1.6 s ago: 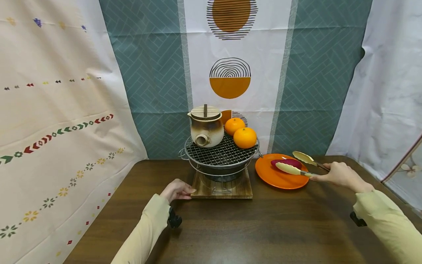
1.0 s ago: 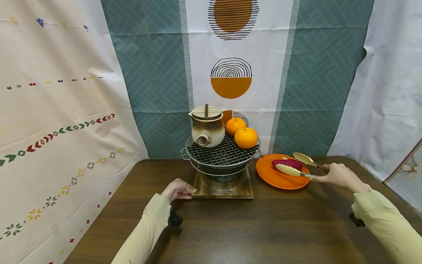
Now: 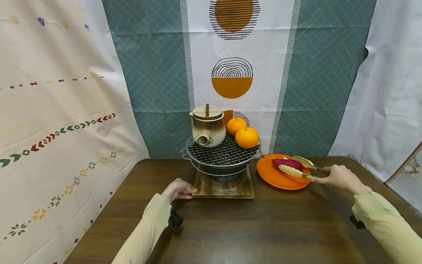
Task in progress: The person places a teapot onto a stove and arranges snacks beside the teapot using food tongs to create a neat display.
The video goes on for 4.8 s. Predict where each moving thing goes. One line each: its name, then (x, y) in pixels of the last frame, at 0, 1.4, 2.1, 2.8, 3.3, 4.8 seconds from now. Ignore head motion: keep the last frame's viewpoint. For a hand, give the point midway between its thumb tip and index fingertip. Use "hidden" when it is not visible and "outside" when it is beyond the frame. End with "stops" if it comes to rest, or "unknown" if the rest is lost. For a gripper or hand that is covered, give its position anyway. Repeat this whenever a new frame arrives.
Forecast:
purple sweet potato: (288, 164) (289, 151) (285, 139) (283, 129) (281, 124) (268, 123)
metal tongs with cream tips: (315, 172) (319, 163) (318, 154) (318, 146) (318, 142) (309, 139)
right hand: (315, 180) (318, 170) (318, 158) (320, 149) (320, 145) (313, 142)

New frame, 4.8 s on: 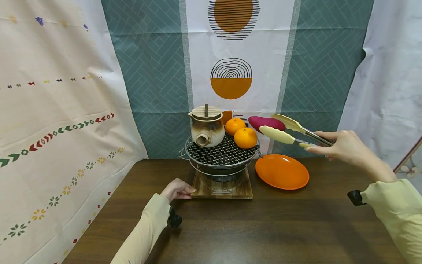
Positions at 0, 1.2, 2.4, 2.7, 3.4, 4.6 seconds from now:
purple sweet potato: (266, 123) (251, 132) (235, 149) (233, 150) (228, 151) (223, 151)
metal tongs with cream tips: (307, 139) (296, 143) (277, 154) (275, 154) (268, 154) (262, 154)
right hand: (311, 142) (299, 146) (280, 157) (277, 158) (270, 157) (264, 156)

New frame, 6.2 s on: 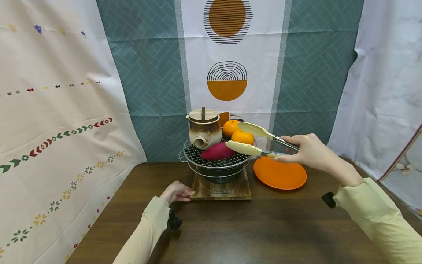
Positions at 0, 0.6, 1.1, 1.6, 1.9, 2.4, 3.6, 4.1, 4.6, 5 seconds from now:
metal tongs with cream tips: (274, 147) (288, 142) (299, 141) (308, 141) (314, 144) (321, 151) hidden (337, 174) (335, 176) (335, 178)
right hand: (277, 149) (288, 147) (298, 148) (310, 152) (314, 154) (320, 161) unknown

